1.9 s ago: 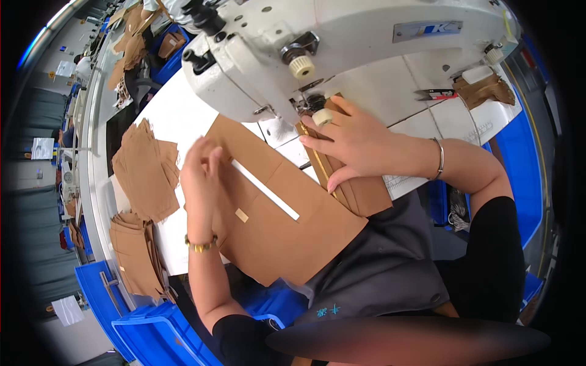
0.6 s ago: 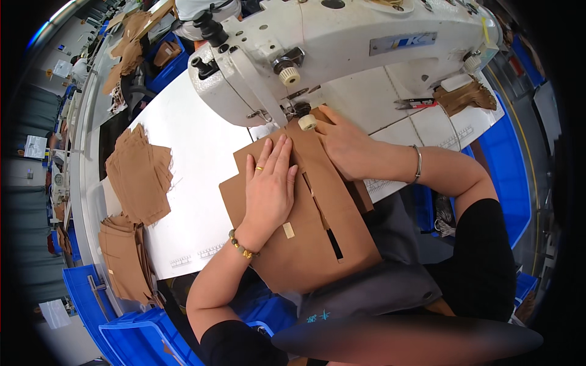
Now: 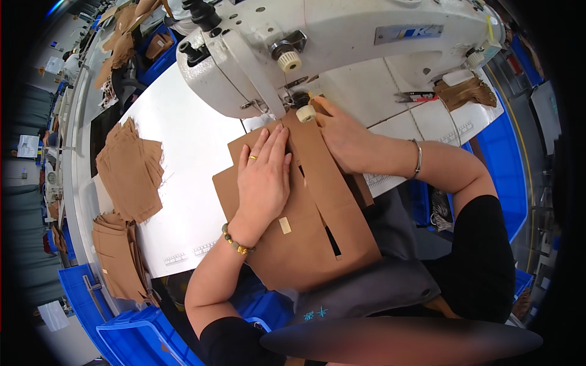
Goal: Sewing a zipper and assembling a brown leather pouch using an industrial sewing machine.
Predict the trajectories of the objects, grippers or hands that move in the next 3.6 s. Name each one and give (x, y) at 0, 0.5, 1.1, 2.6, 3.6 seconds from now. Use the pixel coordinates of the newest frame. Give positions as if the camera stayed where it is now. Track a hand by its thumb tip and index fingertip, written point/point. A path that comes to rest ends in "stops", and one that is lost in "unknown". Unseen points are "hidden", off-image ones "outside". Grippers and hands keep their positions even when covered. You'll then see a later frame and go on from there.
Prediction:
brown leather panel with zipper slot: (300, 205) (300, 202) (292, 178) stops
gold zipper with brown lining: (350, 181) (352, 184) (357, 178) (294, 142) (293, 141)
left hand: (283, 156)/(282, 129) (283, 156)/(282, 128) (268, 120)/(261, 109) (282, 155)/(283, 131) (279, 145)/(282, 131)
right hand: (317, 150)/(301, 135) (318, 154)/(305, 138) (317, 161)/(297, 141) stops

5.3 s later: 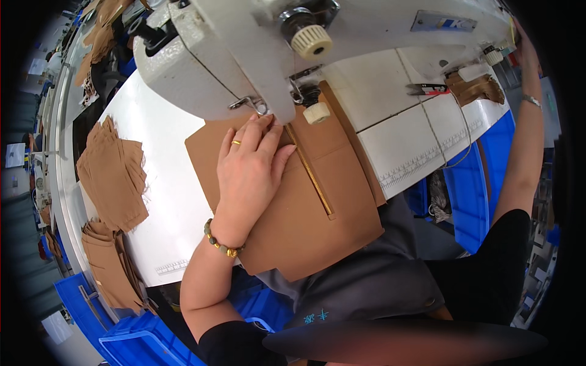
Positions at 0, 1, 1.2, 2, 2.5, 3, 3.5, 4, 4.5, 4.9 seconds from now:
brown leather panel with zipper slot: (293, 185) (292, 184) (292, 182) (293, 186) (294, 188) (294, 188) (295, 188) (291, 179) (289, 176) (284, 165)
gold zipper with brown lining: (350, 146) (350, 144) (353, 144) (350, 145) (356, 150) (360, 159) (366, 168) (361, 162) (361, 160) (334, 117)
left hand: (291, 148)/(278, 123) (295, 155)/(278, 122) (294, 153)/(276, 120) (294, 156)/(279, 125) (295, 162)/(295, 135) (294, 161)/(294, 133) (304, 176)/(291, 136) (297, 165)/(283, 126) (296, 163)/(282, 126) (330, 233)/(314, 190)

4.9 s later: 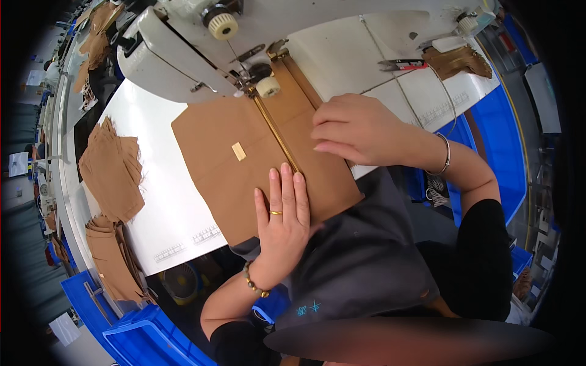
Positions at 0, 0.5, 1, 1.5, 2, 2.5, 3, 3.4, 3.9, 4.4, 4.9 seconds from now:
brown leather panel with zipper slot: (263, 146) (254, 135) (249, 138) (249, 137) (265, 152) (266, 153) (266, 149) (267, 149) (264, 151) stops
gold zipper with brown lining: (309, 99) (320, 129) (316, 137) (317, 133) (328, 120) (329, 121) (329, 121) (330, 122) (321, 116) (302, 88) (297, 84)
left hand: (315, 214)/(294, 169) (261, 175)/(266, 174) (251, 178)/(259, 168) (252, 178)/(260, 168) (290, 213)/(289, 181) (299, 214)/(303, 183) (300, 215)/(303, 183) (308, 217)/(302, 185) (305, 207)/(298, 184) (305, 194)/(271, 142) (307, 195)/(269, 140)
right hand: (320, 147)/(321, 137) (314, 190)/(307, 178) (317, 191)/(312, 185) (319, 189)/(312, 179) (333, 201)/(315, 192) (337, 201)/(320, 192) (338, 202)/(320, 191) (348, 200)/(332, 188) (318, 195)/(307, 179) (303, 177)/(285, 148) (301, 172)/(273, 132)

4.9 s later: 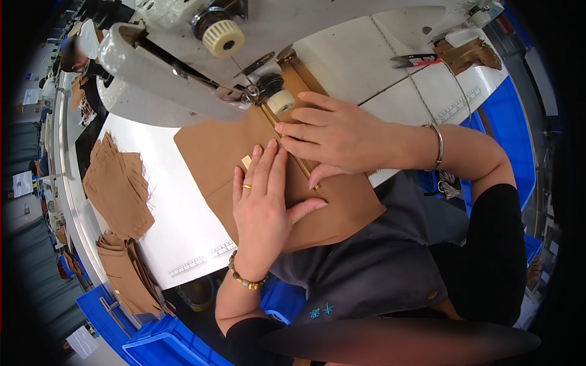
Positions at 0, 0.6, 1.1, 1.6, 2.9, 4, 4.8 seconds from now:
brown leather panel with zipper slot: (277, 165) (279, 168) (272, 150) (271, 139) (257, 122) (249, 116) (254, 116)
gold zipper with brown lining: (306, 87) (304, 85) (300, 77) (297, 73) (271, 113) hidden hidden
left hand: (322, 203)/(280, 149) (325, 199)/(285, 150) (307, 176)/(267, 123) (299, 167)/(263, 120) (304, 173)/(277, 136) (290, 149)/(265, 117) (287, 145)/(261, 115)
right hand: (316, 179)/(284, 141) (327, 187)/(301, 149) (310, 163)/(285, 126) (307, 158)/(295, 133) (304, 157)/(281, 129) (293, 127)/(281, 110) (294, 137)/(277, 112)

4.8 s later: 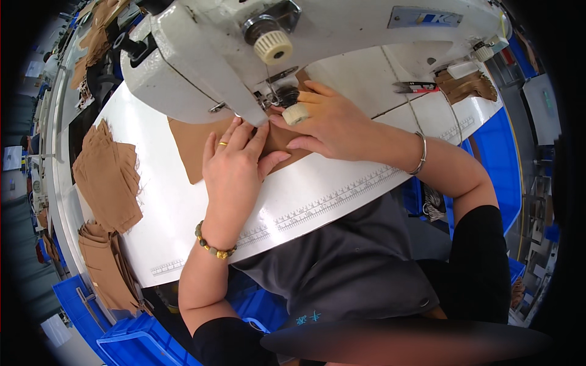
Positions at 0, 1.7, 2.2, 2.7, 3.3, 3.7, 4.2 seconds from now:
brown leather panel with zipper slot: (256, 124) (312, 106) (313, 100) (313, 102) (311, 102) (316, 93) (344, 100)
gold zipper with brown lining: hidden (318, 93) (321, 90) (320, 89) (320, 95) (336, 116) (350, 87)
left hand: (285, 155)/(263, 124) (281, 157)/(265, 129) (281, 155)/(263, 129) (262, 153)/(264, 130) (269, 150)/(273, 126) (285, 117)/(292, 93) (285, 137)/(308, 101)
right hand: (292, 149)/(279, 122) (346, 166)/(352, 146) unknown

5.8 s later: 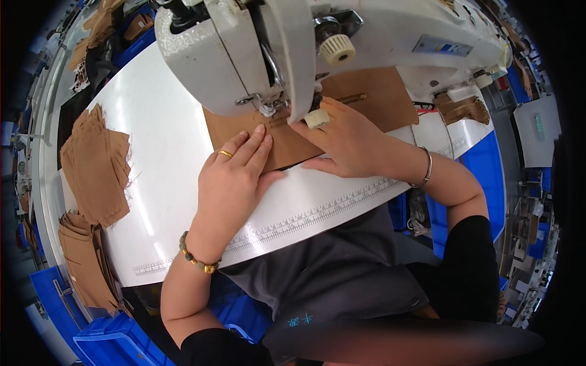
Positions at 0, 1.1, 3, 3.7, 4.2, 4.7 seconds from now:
brown leather panel with zipper slot: (307, 114) (304, 118) (323, 109) (332, 100) (330, 97) (333, 94)
gold zipper with brown lining: (343, 99) (313, 107) (335, 97) (351, 92) (347, 87) (347, 86)
left hand: (272, 166)/(267, 139) (280, 155)/(272, 124) (279, 155)/(271, 130) (274, 153)/(270, 127) (271, 150)/(266, 124) (273, 150)/(261, 128)

